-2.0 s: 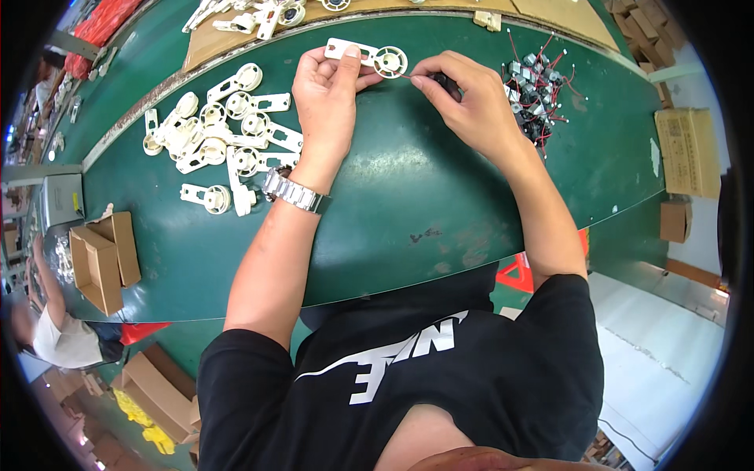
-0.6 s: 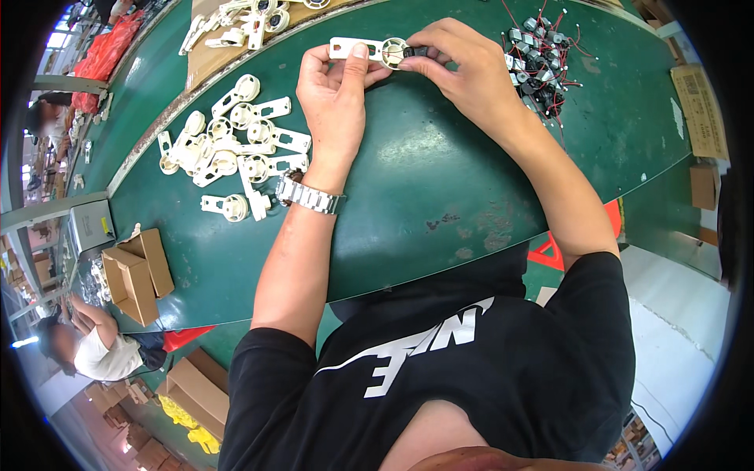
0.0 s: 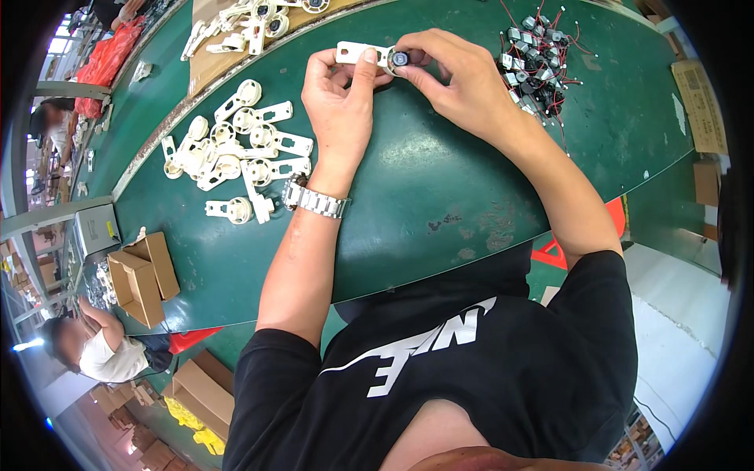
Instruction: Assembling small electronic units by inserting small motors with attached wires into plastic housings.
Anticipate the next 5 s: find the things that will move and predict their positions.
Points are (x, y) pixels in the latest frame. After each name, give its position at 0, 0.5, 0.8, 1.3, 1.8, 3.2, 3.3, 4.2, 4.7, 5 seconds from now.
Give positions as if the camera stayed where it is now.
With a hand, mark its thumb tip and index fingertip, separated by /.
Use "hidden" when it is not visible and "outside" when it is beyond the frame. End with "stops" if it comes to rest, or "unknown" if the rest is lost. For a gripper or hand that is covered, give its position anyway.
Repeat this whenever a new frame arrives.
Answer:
white plastic housing: (372, 55) (376, 56) (373, 55) (376, 56) (386, 60) (387, 60) (389, 60) (403, 58) (384, 11) hidden
small black motor with wires: (401, 59) (402, 57) (399, 55) (400, 53) (409, 60) (410, 61) (411, 61) (425, 54) outside hidden
white plastic housing: (239, 100) (239, 100) (239, 100) (239, 100) (239, 100) (239, 100) (239, 100) (239, 100) (245, 89) (246, 52)
left hand: (373, 54)/(358, 52) (374, 54)/(363, 52) (366, 54)/(355, 52) (369, 56)/(357, 55) (379, 61)/(361, 55) (383, 58)/(372, 55) (385, 58)/(373, 55) (314, 66)/(299, 43) (252, 106)/(235, 99) (264, 72)/(253, 59)
right hand: (407, 73)/(405, 53) (409, 68)/(405, 51) (407, 62)/(402, 47) (402, 59)/(399, 38) (401, 62)/(386, 52) (400, 65)/(394, 57) (399, 65)/(394, 57) (413, 53)/(415, 54) outside/(406, 2) outside

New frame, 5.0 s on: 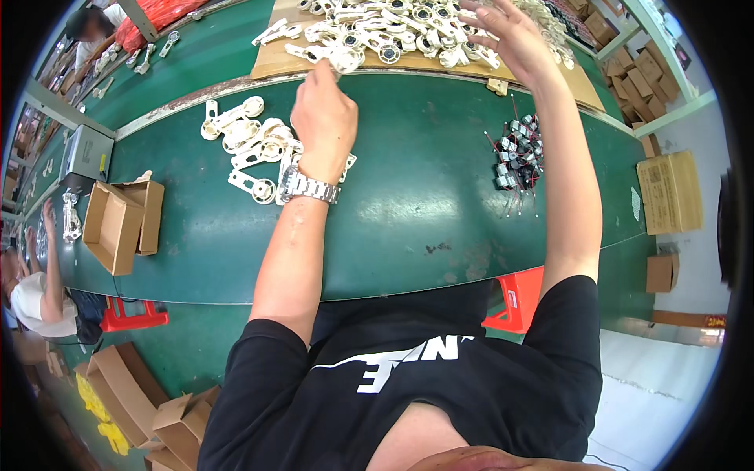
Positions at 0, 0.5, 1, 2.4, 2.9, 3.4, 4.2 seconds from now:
white plastic housing: (336, 64) (429, 137) (430, 141) (432, 128) (433, 124) (424, 109) (427, 117)
small black motor with wires: hidden hidden hidden (552, 140) (550, 117) (468, 113) (447, 124)
left hand: (336, 86)/(333, 72) (422, 122)/(423, 112) (425, 154)/(429, 137) (428, 136)/(424, 123) (430, 132)/(426, 121) (411, 108)/(417, 104) (417, 115)/(422, 103)
right hand: (486, 9)/outside (539, 103)/(537, 99) (571, 150)/(567, 136) (549, 135)/(549, 134) (552, 104)/(553, 88) (466, 121)/(465, 106) (449, 132)/(452, 115)

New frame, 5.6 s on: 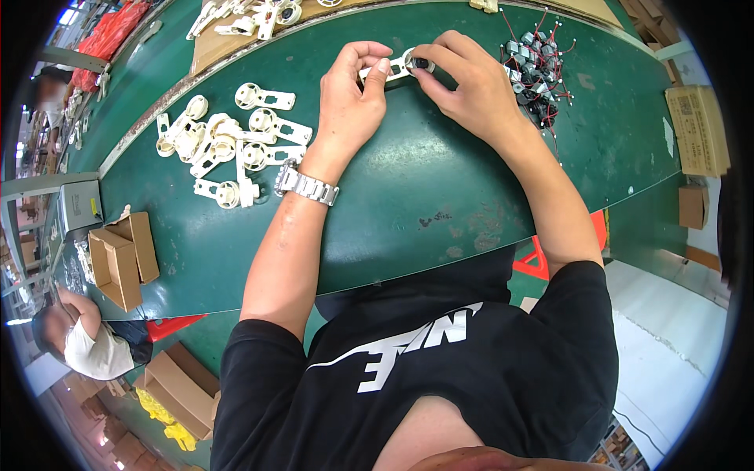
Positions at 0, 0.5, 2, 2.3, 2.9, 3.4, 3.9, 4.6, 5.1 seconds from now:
white plastic housing: (397, 67) (405, 68) (423, 53) (426, 22) (410, 34) (397, 45) (398, 46) hidden hidden
small black motor with wires: (421, 62) (424, 61) (445, 48) (440, 2) (417, 17) (399, 30) (391, 36) hidden hidden
white plastic housing: (264, 98) (264, 98) (264, 98) (280, 101) (241, 41) (363, 51) (368, 48) (384, 57) (384, 57)
left hand: (386, 63)/(385, 52) (393, 65)/(391, 54) (321, 57)/(311, 39) (275, 79)/(241, 89) (260, 47)/(230, 42) (361, 59)/(346, 31) (367, 63)/(363, 39) (392, 71)/(376, 50) (391, 68)/(376, 56)
right hand: (423, 72)/(419, 58) (419, 72)/(437, 41) (436, 48)/(429, 47) outside/(440, 7) outside (508, 43)/(520, 36) (410, 65)/(437, 54) outside outside

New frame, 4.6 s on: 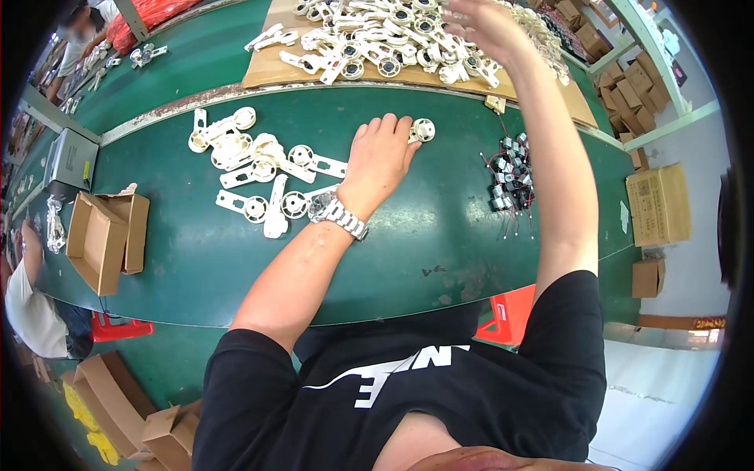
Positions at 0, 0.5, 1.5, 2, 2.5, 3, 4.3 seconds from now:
white plastic housing: (416, 132) (417, 132) (419, 133) (417, 123) (420, 128) (435, 143) (429, 153)
small black motor with wires: hidden hidden (516, 121) (466, 129) (463, 138) (443, 145) (438, 154)
left hand: (418, 145)/(410, 125) (418, 143)/(410, 130) (418, 145)/(411, 129) (406, 120)/(402, 130) (409, 123)/(403, 130) (423, 139)/(420, 144) (423, 144)/(412, 155)
right hand: (457, 3)/(451, 4) (519, 97)/(513, 96) (502, 124)/(504, 106) (460, 136)/(470, 121) (460, 146)/(462, 130) (443, 155)/(447, 138) (445, 162)/(443, 147)

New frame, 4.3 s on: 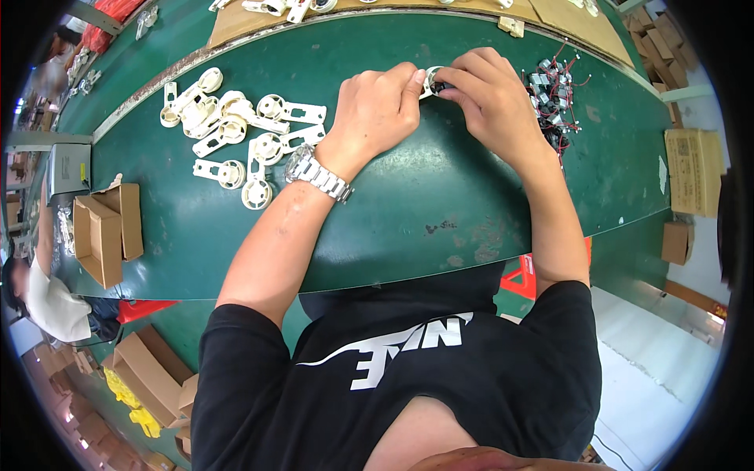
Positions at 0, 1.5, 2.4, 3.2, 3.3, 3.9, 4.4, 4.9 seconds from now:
right hand: (449, 94)/(443, 76) (449, 91)/(440, 74) (442, 94)/(438, 79) (438, 91)/(428, 68) (436, 93)/(422, 72) (436, 77)/(423, 73) (431, 83)/(422, 77) (440, 95)/(433, 81)

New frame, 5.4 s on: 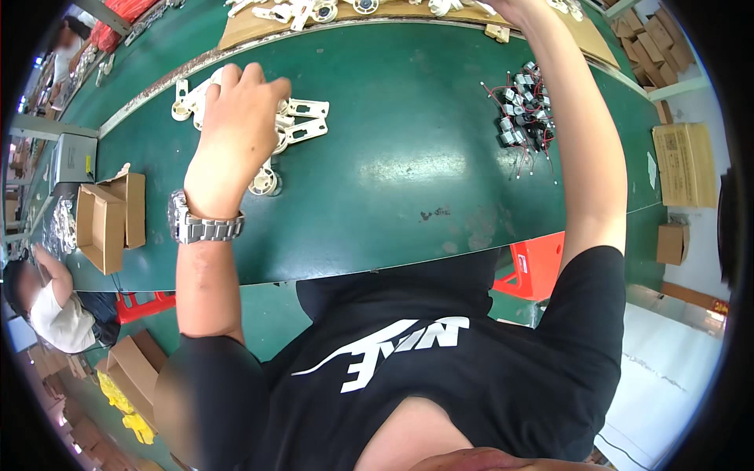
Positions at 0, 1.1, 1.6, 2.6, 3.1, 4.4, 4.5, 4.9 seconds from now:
white plastic housing: hidden (405, 97) (406, 89) (391, 77) (378, 72) (396, 78) (397, 78) (379, 79)
small black motor with wires: hidden hidden (520, 148) (447, 57) (447, 72) (414, 114) stops
white plastic housing: hidden hidden hidden hidden hidden (424, 61) (424, 61) (409, 66)
left hand: (259, 114)/(280, 94) (421, 86)/(394, 83) (404, 94)/(406, 78) (386, 83)/(384, 67) (362, 55)/(370, 75) (392, 73)/(390, 85) (393, 72)/(391, 85) (374, 67)/(373, 84)
right hand: outside (516, 123)/(517, 117) (520, 154)/(524, 142) (444, 71)/(445, 53) (448, 82)/(446, 60) (420, 128)/(439, 104) (414, 133)/(438, 110) (426, 71)/(413, 53)

